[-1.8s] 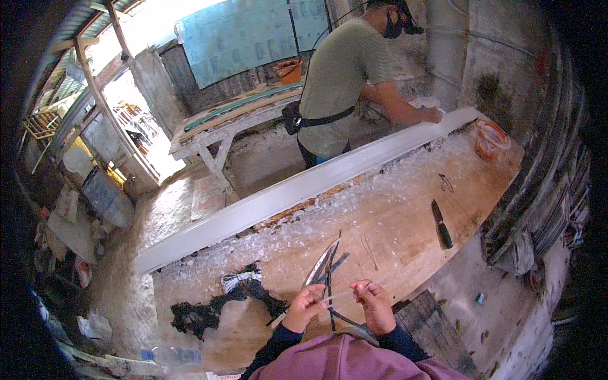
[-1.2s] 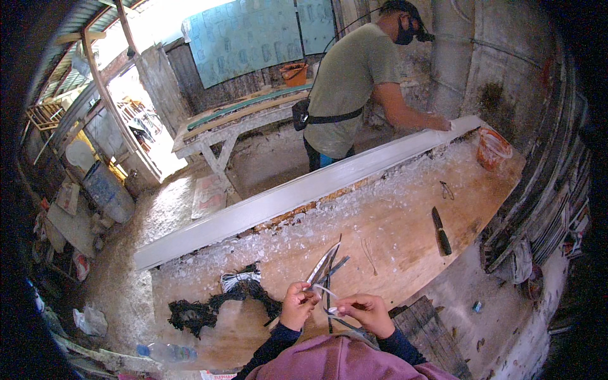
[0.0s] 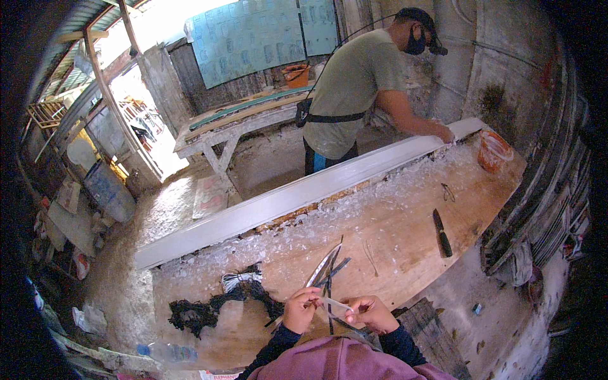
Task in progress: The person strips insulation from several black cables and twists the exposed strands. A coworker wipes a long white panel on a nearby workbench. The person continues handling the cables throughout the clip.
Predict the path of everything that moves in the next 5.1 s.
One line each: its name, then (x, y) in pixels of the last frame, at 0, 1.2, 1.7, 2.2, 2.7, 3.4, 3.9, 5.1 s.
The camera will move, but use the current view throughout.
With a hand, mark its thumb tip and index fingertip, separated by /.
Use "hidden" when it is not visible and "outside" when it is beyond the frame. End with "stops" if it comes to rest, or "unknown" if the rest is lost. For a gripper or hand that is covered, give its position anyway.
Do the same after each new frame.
short clear plastic strip: (334, 303) (350, 304) (311, 310) (329, 307) (354, 304) (323, 311) (351, 310) (331, 311)
left hand: (319, 302)/(318, 298) (341, 322)/(339, 322) (303, 291)/(299, 293) (324, 304)/(324, 302) (341, 328)/(343, 324) (310, 299)/(308, 298) (345, 327)/(346, 325) (325, 300)/(319, 297)
right hand: (347, 319)/(345, 314) (363, 287)/(363, 283) (329, 331)/(324, 328) (341, 314)/(343, 314) (364, 288)/(367, 285) (338, 331)/(333, 327) (360, 294)/(364, 293) (340, 327)/(340, 324)

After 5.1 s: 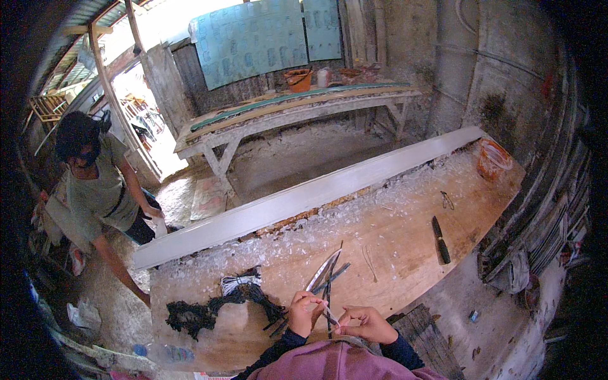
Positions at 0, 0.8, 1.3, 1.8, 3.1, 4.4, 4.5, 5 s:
short clear plastic strip: (331, 315) (353, 303) (322, 313) (361, 301) (321, 312) (359, 296) (362, 298) (356, 296)
left hand: (325, 304)/(319, 301) (335, 314)/(332, 311) (316, 293)/(313, 290) (354, 320)/(353, 314) (317, 296)/(308, 296) (350, 316)/(345, 314) (354, 319)/(351, 317) (350, 322)/(349, 320)
right hand: (341, 331)/(340, 329) (372, 296)/(372, 292) (335, 337)/(330, 333) (369, 291)/(369, 289) (350, 335)/(342, 333) (359, 296)/(366, 296) (362, 292)/(368, 293) (363, 290)/(368, 289)

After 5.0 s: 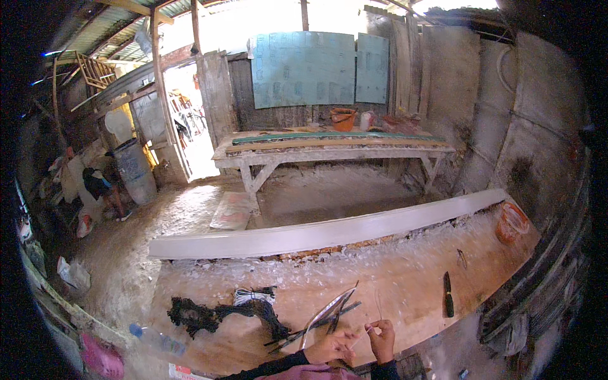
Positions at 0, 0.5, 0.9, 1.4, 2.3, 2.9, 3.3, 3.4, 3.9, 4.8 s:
short clear plastic strip: (361, 332) (333, 326) (324, 338) (336, 351) (356, 326) (343, 335) (353, 335) (359, 341) (354, 331) (333, 343)
left hand: (351, 354)/(349, 352) (320, 316)/(316, 314) (327, 325)/(325, 322) (338, 337)/(339, 334) (323, 325)/(329, 328) (333, 329)/(334, 328) (341, 342)/(344, 344) (348, 351)/(349, 355) (335, 337)/(335, 339) (323, 321)/(320, 320)
right hand: (369, 327)/(373, 328) (344, 339)/(347, 338) (331, 359)/(324, 355) (347, 361)/(344, 357) (385, 327)/(383, 325) (359, 343)/(362, 340) (364, 332)/(370, 326) (368, 327)/(371, 323) (370, 328)/(372, 329) (342, 355)/(342, 356)

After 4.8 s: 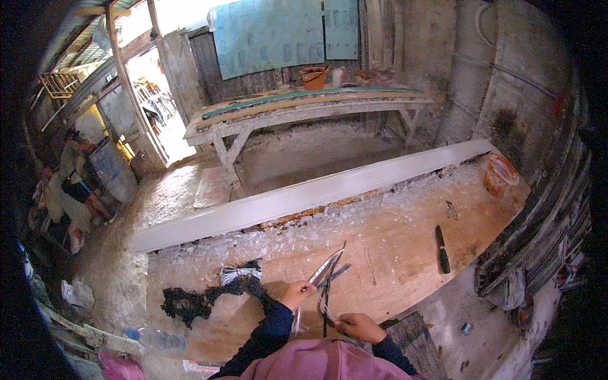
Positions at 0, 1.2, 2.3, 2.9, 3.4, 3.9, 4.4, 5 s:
short clear plastic strip: (328, 312) (377, 268) stops
long silvery translucent cable wrap strip: (317, 274) (334, 282) (324, 282) (330, 286) (335, 279) (330, 284) (299, 283) (222, 265)
left hand: (314, 288)/(311, 288) (329, 305)/(329, 309) (324, 298)/(324, 298) (327, 302)/(327, 302) (331, 307)/(331, 304) (332, 306)/(330, 306) (265, 281)/(266, 289) (212, 270)/(217, 280)
right hand: (338, 324)/(339, 325) (338, 293)/(336, 292) (337, 302)/(336, 302) (336, 305)/(336, 303) (337, 307)/(336, 304) (337, 308)/(340, 304) (379, 288)/(379, 290) (430, 278)/(429, 280)

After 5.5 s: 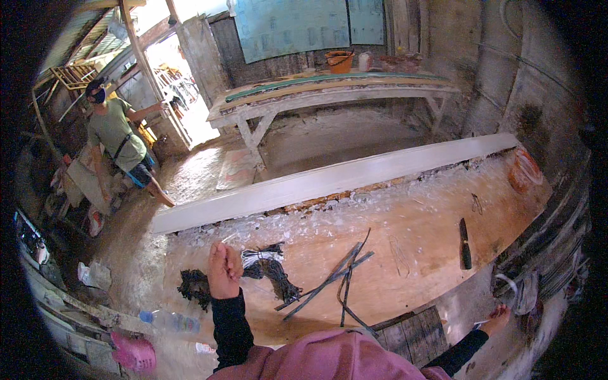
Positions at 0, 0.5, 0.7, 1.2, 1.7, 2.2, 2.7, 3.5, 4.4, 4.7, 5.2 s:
long silvery translucent cable wrap strip: (228, 239) (270, 248) (289, 254) (336, 273) (351, 264) (385, 256) (425, 248) (398, 250) (373, 289) (380, 281) (403, 271)
left hand: (219, 246)/(226, 254) (259, 249)/(265, 253) (277, 253)/(283, 258) (313, 267)/(323, 284) (296, 270)/(293, 288) (260, 264)/(263, 282) (222, 332)/(225, 340) (261, 308)/(262, 279) (322, 287)/(331, 284) (320, 289)/(326, 289) (292, 285)/(294, 287)
right hand: (508, 306)/(505, 305) (398, 276)/(400, 276) (362, 277)/(368, 267) (346, 265)/(352, 266) (414, 235)/(411, 249) (433, 243)/(432, 258) (454, 243)/(450, 258) (401, 261)/(397, 272) (424, 285)/(419, 294) (449, 266)/(442, 270) (479, 260)/(472, 263)

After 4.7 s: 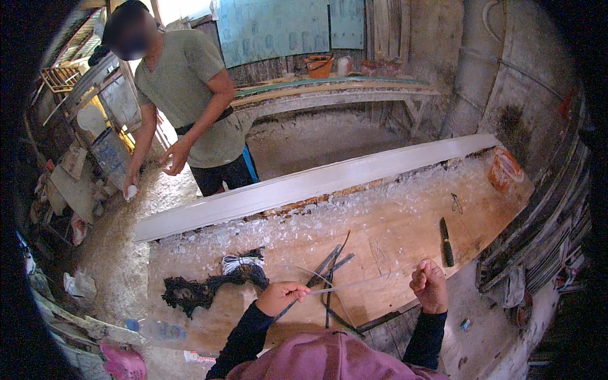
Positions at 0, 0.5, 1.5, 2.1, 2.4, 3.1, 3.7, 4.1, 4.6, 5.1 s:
long silvery translucent cable wrap strip: (361, 282) (383, 272) (442, 253) (348, 294) (363, 281) (411, 250) (326, 265) (330, 268) stops
left hand: (302, 292)/(308, 292) (274, 289)/(276, 291) (180, 288)/(171, 273) (336, 310)/(341, 281) (315, 292)/(326, 284) (317, 302)/(321, 300) (334, 293)/(338, 290) (336, 296)/(341, 294) (337, 298)/(339, 296) (331, 291)/(334, 294)
right hand: (430, 264)/(423, 269) (460, 257)/(454, 260) (447, 259)/(442, 262) (359, 295)/(355, 300) (412, 272)/(406, 277) (427, 262)/(419, 265) (346, 293)/(347, 291) (343, 293)/(347, 295) (343, 294)/(340, 299) (340, 296)/(336, 299)

